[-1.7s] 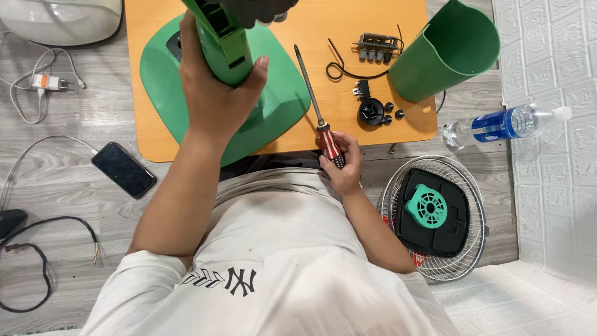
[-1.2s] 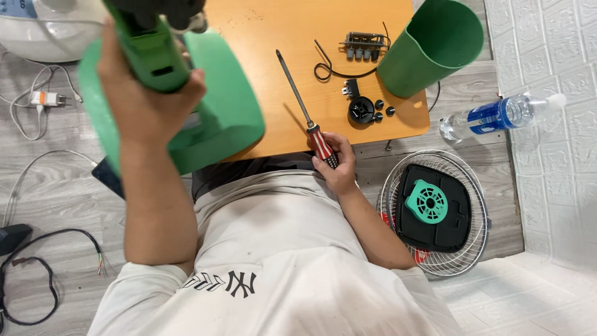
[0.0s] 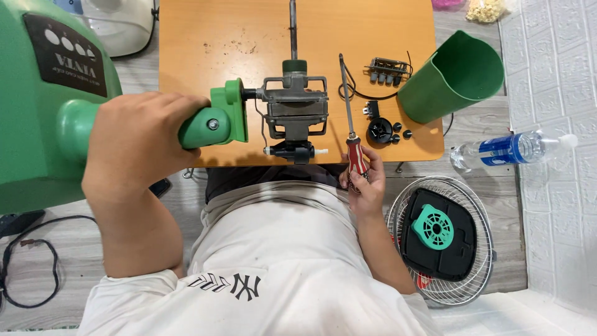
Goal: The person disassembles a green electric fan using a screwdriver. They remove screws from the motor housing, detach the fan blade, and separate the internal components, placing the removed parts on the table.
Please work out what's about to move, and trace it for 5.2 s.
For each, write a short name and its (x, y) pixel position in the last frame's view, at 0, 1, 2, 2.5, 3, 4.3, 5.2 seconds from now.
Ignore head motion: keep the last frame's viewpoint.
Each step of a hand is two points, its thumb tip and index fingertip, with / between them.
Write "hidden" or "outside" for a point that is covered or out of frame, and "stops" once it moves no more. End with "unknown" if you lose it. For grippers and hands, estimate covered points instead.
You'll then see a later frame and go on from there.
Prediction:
green fan body with motor: (126, 131) (134, 132) (130, 115) (136, 111) (141, 118) (144, 114) (144, 114)
flag-patterned screwdriver: (354, 140) (345, 142) (376, 140) (376, 155) (376, 142) (369, 140) (368, 137)
left hand: (187, 140)/(201, 103) (188, 135)/(195, 111) (203, 143)/(200, 92) (210, 149)/(209, 92) (280, 159)/(277, 95) (293, 152)/(288, 102) (291, 153)/(290, 104)
right hand: (353, 176)/(363, 148) (345, 174)/(355, 147) (424, 161)/(433, 148) (437, 164)/(438, 150) (436, 149)/(435, 136) (424, 143)/(423, 134) (420, 138)/(417, 130)

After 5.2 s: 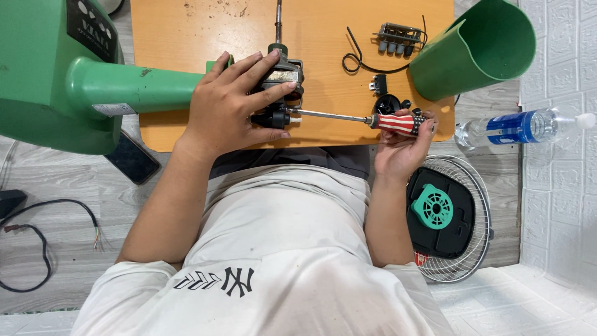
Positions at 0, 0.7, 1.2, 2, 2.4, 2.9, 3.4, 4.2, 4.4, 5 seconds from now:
left hand: (292, 137)/(292, 82) (292, 136)/(292, 83) (291, 137)/(292, 84) (288, 138)/(289, 84) (286, 137)/(292, 84) (290, 138)/(292, 85) (287, 138)/(291, 85) (285, 139)/(293, 94) (289, 138)/(292, 99) (289, 132)/(287, 100)
right hand: (429, 123)/(426, 114) (431, 123)/(426, 113) (458, 140)/(431, 113) (419, 157)/(438, 158) (442, 130)/(449, 122) (429, 118)/(437, 112) (430, 118)/(424, 115) (418, 149)/(439, 159) (440, 134)/(447, 118) (414, 147)/(450, 120)

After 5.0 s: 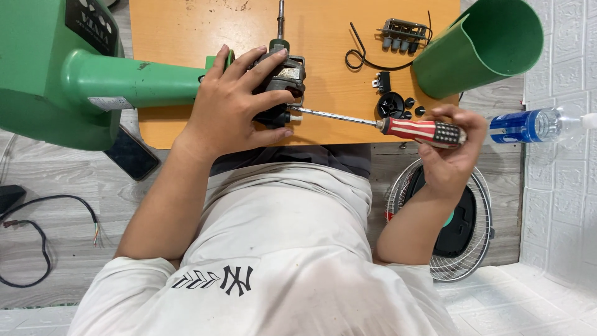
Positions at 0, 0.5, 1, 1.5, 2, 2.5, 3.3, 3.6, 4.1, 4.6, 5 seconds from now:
green fan body with motor: (126, 82) (125, 83) (123, 81) (125, 83) (125, 85) (123, 87) (125, 85) (125, 85) (123, 81) (134, 77) (162, 86)
flag-patterned screwdriver: (384, 125) (381, 122) (411, 129) (428, 119) (410, 117) (399, 117) (365, 113) (346, 107) (335, 106) (339, 103) (330, 101)
left hand: (292, 129)/(289, 96) (290, 118)/(286, 102) (285, 111)/(283, 100) (285, 108)/(286, 102) (283, 104)/(283, 89) (277, 107)/(282, 90) (285, 103)/(284, 89) (289, 99)/(286, 90) (295, 108)/(298, 87) (307, 108)/(302, 101) (300, 115)/(290, 97)
right hand: (420, 144)/(458, 117) (431, 127)/(442, 117) (454, 150)/(478, 144) (466, 144)/(486, 142) (447, 140)/(469, 138) (436, 139)/(457, 137) (384, 143)/(404, 147) (350, 140)/(365, 144) (336, 141)/(345, 140) (338, 143)/(344, 139) (327, 145)/(334, 133)

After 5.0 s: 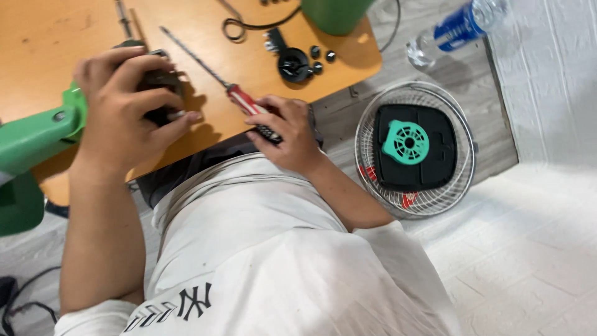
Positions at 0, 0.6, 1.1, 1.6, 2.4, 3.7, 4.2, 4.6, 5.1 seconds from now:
green fan body with motor: (19, 147) (50, 125) (65, 84) (62, 72) (58, 61) (82, 121) (98, 116) (74, 133) (36, 156)
flag-patterned screwdriver: (231, 90) (247, 89) (247, 89) (247, 89) (247, 89) (247, 89) (247, 89) (247, 89) (254, 107)
small metal screw: hidden hidden hidden hidden hidden (343, 54) (331, 66) hidden hidden
left hand: (201, 117)/(182, 103) (192, 114)/(182, 102) (218, 114)/(205, 92) (203, 121)/(190, 98) (197, 114)/(180, 90) (230, 123)/(213, 68) (235, 114)/(216, 74) (232, 111)/(212, 68) (211, 127)/(204, 78)
right hand: (250, 134)/(248, 120) (450, 3)/(454, 0) outside outside (388, 1)/outside (343, 62)/(349, 63) (337, 78)/(337, 73) (346, 69)/(346, 64) (275, 146)/(278, 113)

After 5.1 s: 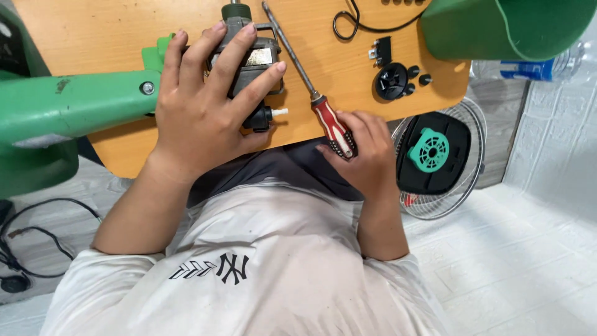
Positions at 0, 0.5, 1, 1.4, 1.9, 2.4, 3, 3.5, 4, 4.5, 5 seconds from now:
green fan body with motor: (70, 105) (83, 82) (95, 100) stops
flag-patterned screwdriver: (317, 100) (383, 122) (377, 124) (377, 125) (376, 124) (376, 122) (375, 125) (378, 123) (380, 128) (382, 133) (385, 136)
left hand: (268, 112)/(284, 59) (278, 105)/(271, 85) (272, 105)/(273, 85) (267, 100)/(274, 88) (268, 101)/(278, 88) (283, 117)/(277, 88) (271, 104)/(276, 88) (268, 101)/(278, 91) (272, 101)/(280, 91) (272, 105)/(277, 91) (292, 123)/(283, 91)
right hand: (320, 144)/(339, 113) (428, 147)/(447, 134) (436, 128)/(451, 115) (437, 127)/(448, 113) (436, 125)/(446, 112) (437, 124)/(446, 112) (431, 130)/(447, 113) (452, 139)/(451, 119) (449, 132)/(442, 106) (432, 149)/(469, 126) (430, 158)/(476, 131)

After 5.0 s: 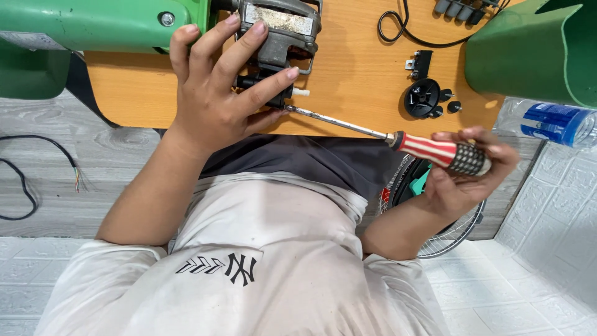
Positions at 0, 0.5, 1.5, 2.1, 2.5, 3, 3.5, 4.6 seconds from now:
flag-patterned screwdriver: (396, 140) (392, 135) (392, 147) (398, 137) (403, 125) (355, 99) (362, 92) (362, 92)
black gearbox cover: (286, 95) (286, 95) (286, 95) (286, 95) (286, 95) (286, 95) (289, 96) (303, 93)
left hand: (301, 105)/(298, 66) (301, 99)/(300, 67) (304, 97)/(304, 68) (307, 95)/(305, 74) (309, 99)/(300, 68) (308, 99)/(299, 73) (303, 106)/(298, 75) (299, 91)/(296, 68)
right hand: (439, 172)/(494, 151) (466, 162)/(475, 128) (431, 181)/(488, 167) (462, 166)/(486, 163) (444, 164)/(470, 164) (364, 137)/(373, 142) (281, 132)/(305, 95) (297, 115)/(316, 88)

